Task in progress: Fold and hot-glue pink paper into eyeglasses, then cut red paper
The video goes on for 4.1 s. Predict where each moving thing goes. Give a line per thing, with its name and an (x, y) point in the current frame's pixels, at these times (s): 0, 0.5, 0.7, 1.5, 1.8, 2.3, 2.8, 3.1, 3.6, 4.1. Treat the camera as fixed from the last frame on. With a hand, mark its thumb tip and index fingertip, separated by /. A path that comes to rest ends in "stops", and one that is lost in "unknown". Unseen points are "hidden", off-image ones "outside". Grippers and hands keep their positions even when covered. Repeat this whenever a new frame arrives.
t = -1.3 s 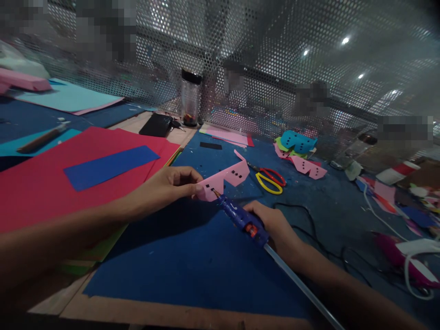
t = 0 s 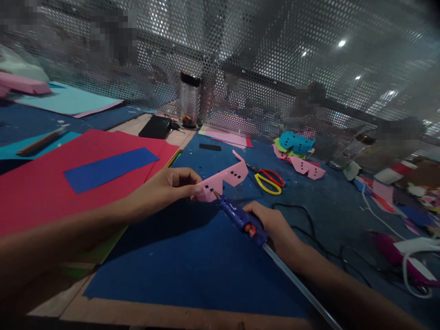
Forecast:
right hand: (252, 233)/(240, 222) (248, 232)/(239, 223) (247, 232)/(239, 222) (250, 231)/(239, 221) (250, 231)/(240, 222) (245, 228)/(244, 222) (244, 227)/(245, 223) (249, 230)/(246, 223) stops

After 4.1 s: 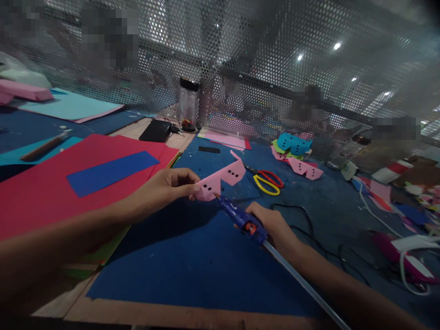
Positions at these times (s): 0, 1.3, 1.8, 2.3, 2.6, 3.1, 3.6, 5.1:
pink paper eyeglasses: (220, 177) (220, 177) (220, 177) (220, 177) (219, 176) (217, 172) (192, 142) (180, 136)
blue hot glue gun: (243, 220) (247, 218) (244, 220) (243, 220) (243, 220) (247, 217) (254, 198) (224, 184)
left hand: (205, 188)/(202, 192) (204, 187)/(201, 191) (204, 188)/(202, 192) (204, 187)/(203, 191) (204, 187)/(202, 191) (201, 183)/(199, 187) (183, 158)/(180, 160) (172, 150)/(169, 150)
right hand: (249, 230)/(246, 224) (250, 227)/(245, 221) (247, 229)/(244, 222) (250, 231)/(246, 224) (252, 232)/(245, 223) (243, 224)/(243, 218) (242, 207)/(246, 209) (217, 196)/(227, 206)

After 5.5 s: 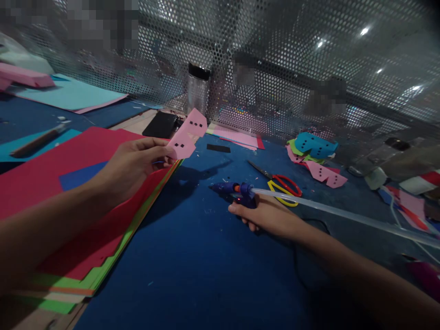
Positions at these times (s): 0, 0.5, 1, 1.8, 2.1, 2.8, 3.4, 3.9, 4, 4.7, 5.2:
pink paper eyeglasses: (187, 134) (192, 139) (213, 159) (217, 165) (217, 165) (217, 164) (217, 164) (218, 165) stops
blue hot glue gun: (236, 192) (240, 192) (246, 209) (241, 208) stops
left hand: (178, 151)/(175, 152) (182, 156)/(179, 157) (199, 174)/(196, 178) (202, 178)/(198, 180) stops
right hand: (228, 207)/(239, 218) (230, 207)/(234, 211) (235, 223)/(243, 217) (246, 223)/(239, 211) stops

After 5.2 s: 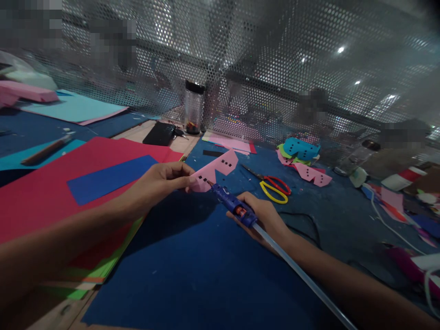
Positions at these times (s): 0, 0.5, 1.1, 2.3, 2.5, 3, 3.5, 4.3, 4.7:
pink paper eyeglasses: (214, 169) (214, 169) (211, 166) (216, 169) (217, 170) (215, 172) (213, 175) (215, 180) (226, 189)
blue hot glue gun: (235, 206) (234, 207) (250, 197) (348, 222) (343, 219) (335, 213) (343, 194) stops
left hand: (199, 179)/(197, 182) (199, 180)/(197, 183) (198, 177)/(195, 181) (205, 178)/(196, 182) (205, 184)/(197, 183) (201, 179)/(198, 183) (196, 179)/(195, 183) (197, 183)/(195, 190) (208, 185)/(206, 190)
right hand: (240, 220)/(234, 209) (239, 221)/(233, 209) (239, 203)/(245, 199) (336, 225)/(340, 216) (333, 222)/(338, 214) (335, 220)/(338, 213) (313, 203)/(306, 197) (320, 194)/(319, 189) (311, 196)/(306, 193)

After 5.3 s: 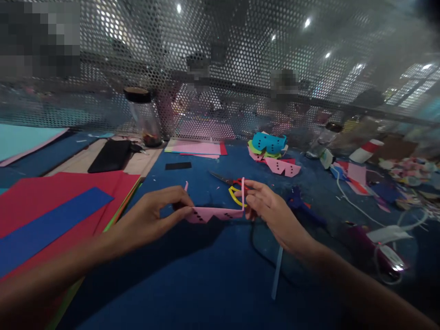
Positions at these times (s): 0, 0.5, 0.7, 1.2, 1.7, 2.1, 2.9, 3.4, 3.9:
pink paper eyeglasses: (214, 213) (205, 209) (202, 210) (195, 205) (209, 220) (190, 189) (181, 190) stops
left hand: (192, 208)/(193, 214) (184, 201)/(185, 205) (182, 200)/(185, 203) (176, 193)/(180, 195) (216, 229)/(218, 214) (214, 215)/(214, 218) (216, 219)/(218, 222) stops
right hand: (247, 193)/(243, 184) (230, 198)/(227, 193) (229, 202)/(231, 206) (232, 197)/(231, 205) (222, 212)/(224, 214) (223, 210)/(226, 211) (219, 212)/(224, 218) (223, 208)/(223, 218) (226, 210)/(225, 213)

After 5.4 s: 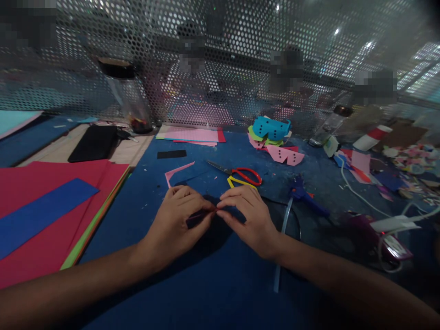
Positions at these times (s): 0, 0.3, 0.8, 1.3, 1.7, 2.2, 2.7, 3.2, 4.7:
pink paper eyeglasses: (170, 182) (170, 183) (173, 182) (176, 181) (175, 180) (174, 179) (174, 179) (171, 181) (177, 207)
left hand: (212, 211)/(215, 213) (212, 211)/(215, 214) (212, 211)/(214, 214) (211, 211)/(214, 215) (211, 211)/(215, 213) (210, 211)/(212, 216) (209, 211)/(213, 217) (210, 214)/(214, 221) (188, 170)/(190, 162)
right hand: (220, 212)/(218, 207) (220, 212)/(219, 209) (220, 213)/(219, 211) (220, 213)/(220, 214) (220, 212)/(219, 214) (219, 215)/(217, 216) (221, 216)/(218, 217) stops

